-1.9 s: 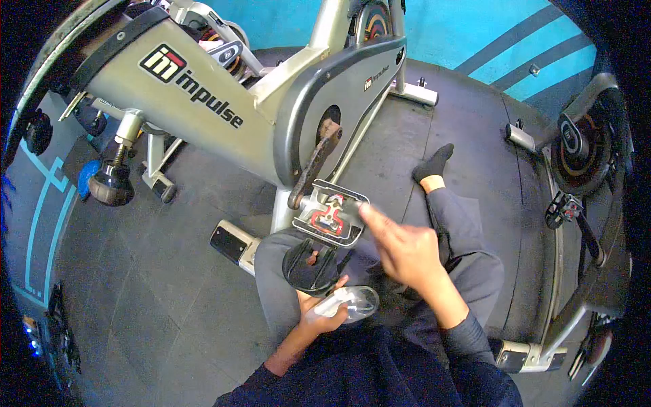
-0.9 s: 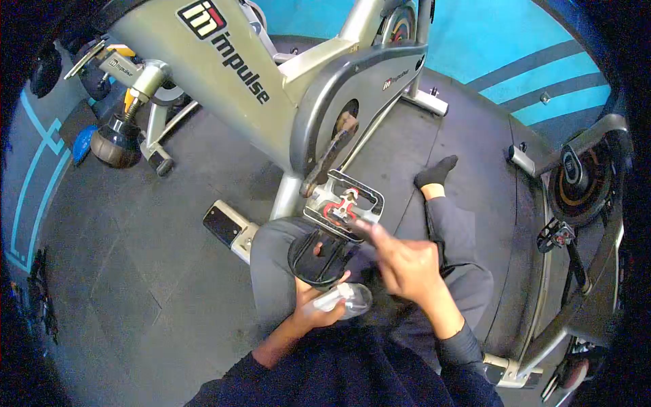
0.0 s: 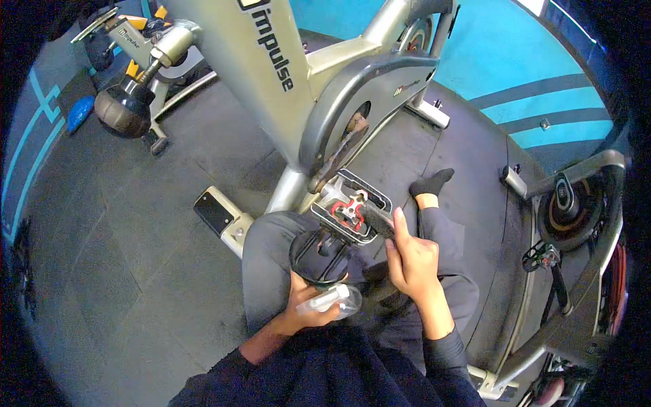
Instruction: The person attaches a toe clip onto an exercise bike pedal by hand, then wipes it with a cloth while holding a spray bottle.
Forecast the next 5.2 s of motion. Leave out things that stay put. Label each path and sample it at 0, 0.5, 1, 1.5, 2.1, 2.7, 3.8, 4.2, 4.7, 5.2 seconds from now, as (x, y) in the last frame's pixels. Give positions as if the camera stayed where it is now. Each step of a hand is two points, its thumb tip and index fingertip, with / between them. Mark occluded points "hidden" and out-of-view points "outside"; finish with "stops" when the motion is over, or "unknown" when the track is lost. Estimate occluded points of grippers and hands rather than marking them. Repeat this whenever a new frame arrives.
grey cloth: (380, 225) (379, 228) (374, 226) (373, 220) (370, 270) (374, 271) (362, 268) (327, 225) (367, 299) (359, 292)
left hand: (335, 300)/(341, 276) (336, 301)/(344, 277) (336, 301)/(344, 279) (337, 301)/(345, 279) (336, 303)/(344, 281) (339, 300)/(345, 286) (341, 303)/(345, 289) (338, 302)/(346, 287) (338, 302)/(345, 288) (337, 300)/(342, 281)
right hand: (390, 243)/(395, 206) (397, 251)/(389, 218) (390, 250)/(379, 218) (390, 245)/(376, 215) (372, 226)/(354, 188) (347, 212)/(314, 169) (357, 217)/(329, 171) (346, 241)/(315, 192) (355, 257)/(323, 218) (365, 262)/(331, 225)

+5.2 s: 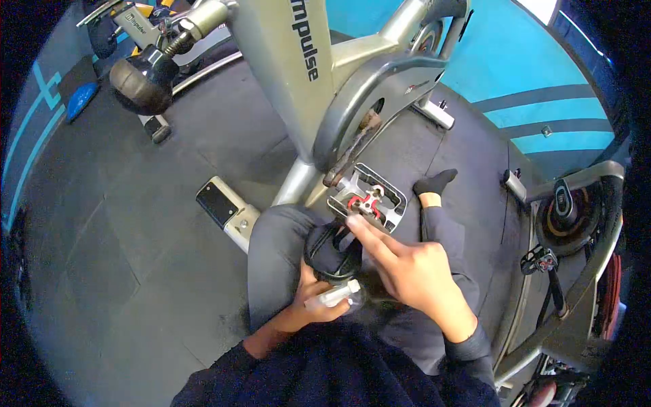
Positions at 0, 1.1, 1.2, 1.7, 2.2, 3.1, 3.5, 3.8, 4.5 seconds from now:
grey cloth: (376, 287) (368, 227) (358, 210) (411, 254) (448, 286) (433, 254) (408, 215) (415, 223) (418, 222)
metal bike pedal with black toe clip: (356, 216) (353, 217) (358, 212) (355, 216) (349, 216) (325, 214) (321, 212) stops
left hand: (347, 296)/(352, 276) (347, 300)/(353, 281) (346, 301)/(351, 283) (345, 299)/(352, 284) (345, 297)/(350, 269) (333, 293)/(336, 272) (331, 292)/(328, 271) (334, 293)/(333, 273) (330, 288)/(327, 266)
right hand: (381, 258)/(352, 220) (383, 248)/(370, 200) (355, 235)/(324, 193) (374, 251)/(342, 214) (458, 273)/(481, 238) (425, 255)/(444, 231) (403, 230)/(436, 188) (393, 250)/(440, 204) (399, 258)/(428, 204)

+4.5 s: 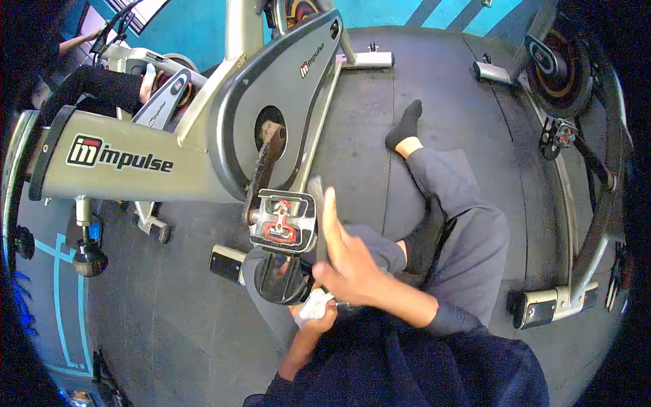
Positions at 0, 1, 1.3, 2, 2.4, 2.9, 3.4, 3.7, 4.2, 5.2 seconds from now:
clear spray bottle with white nozzle: (328, 302) (320, 308) (335, 300) (328, 301) (327, 301) (331, 299) (341, 300) (324, 300) (339, 298) (342, 299)
grey cloth: (318, 219) (320, 221) (314, 216) (321, 233) (322, 238) (317, 228) (315, 231) (317, 248) (315, 225) (366, 246)
left hand: (329, 296)/(316, 278) (336, 293)/(309, 266) (343, 300)/(322, 276) (335, 300)/(316, 275) (321, 298)/(320, 278) (335, 299)/(323, 277) (336, 300)/(327, 278) (330, 297)/(321, 269) (333, 300)/(320, 275) (335, 298)/(324, 275)
right hand: (307, 269)/(329, 190) (299, 298)/(312, 216) (307, 258)/(328, 181) (313, 264)/(332, 187) (316, 277)/(335, 197) (306, 262)/(323, 185) (301, 245)/(323, 168) (304, 275)/(322, 197) (302, 252)/(324, 174) (359, 230)/(372, 181)

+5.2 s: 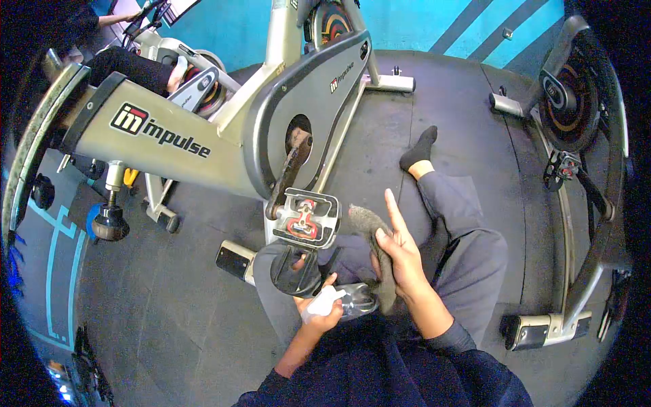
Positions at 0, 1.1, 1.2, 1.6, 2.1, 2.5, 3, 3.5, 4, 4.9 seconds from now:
grey cloth: (378, 249) (349, 226) (348, 219) (354, 214) (354, 213) (353, 212) (345, 202) (350, 212) (345, 205) (371, 251)
right hand: (375, 233)/(389, 193) (350, 235)/(356, 197) (349, 238)/(359, 194) (345, 246)/(325, 209) (349, 239)/(333, 204) (345, 238)/(338, 196) (337, 241)/(333, 194) (344, 245)/(314, 201) (346, 242)/(321, 195) (373, 248)/(401, 192)

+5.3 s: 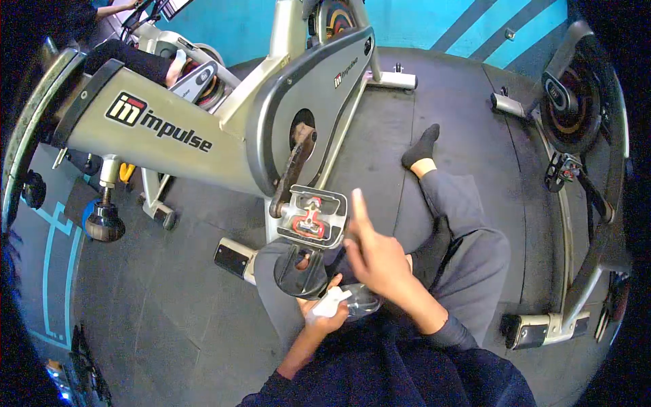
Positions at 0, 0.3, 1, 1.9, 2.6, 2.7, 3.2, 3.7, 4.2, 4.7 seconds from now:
grey cloth: (349, 236) (389, 246) (375, 240) (370, 234) (365, 238) stops
right hand: (350, 249)/(353, 196) (388, 208)/(400, 171) (353, 199)/(345, 179) (354, 205)/(339, 184) (347, 206)/(340, 188) (348, 209)/(341, 190) (352, 206)/(348, 188) (348, 202)/(347, 182) (344, 203)/(343, 187) (346, 202)/(351, 184)

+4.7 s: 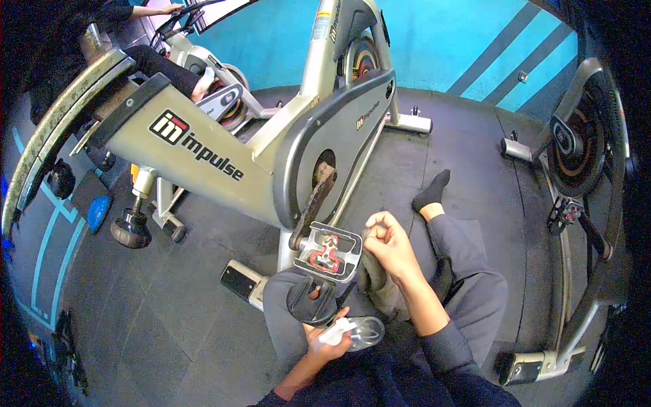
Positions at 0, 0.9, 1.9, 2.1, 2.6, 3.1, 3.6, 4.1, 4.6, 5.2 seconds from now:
grey cloth: (375, 274) (376, 274) (384, 268) (385, 266) (374, 272) (372, 273) (369, 274) (370, 273) (359, 284) (391, 268)
right hand: (360, 241)/(366, 226) (360, 238)/(364, 225) (388, 250)/(388, 241) (391, 245)/(389, 236) (364, 250)/(366, 247) (358, 239)/(366, 242) (361, 246)/(371, 252) (359, 241)/(370, 246) (358, 274)/(356, 275) (393, 241)/(383, 240)

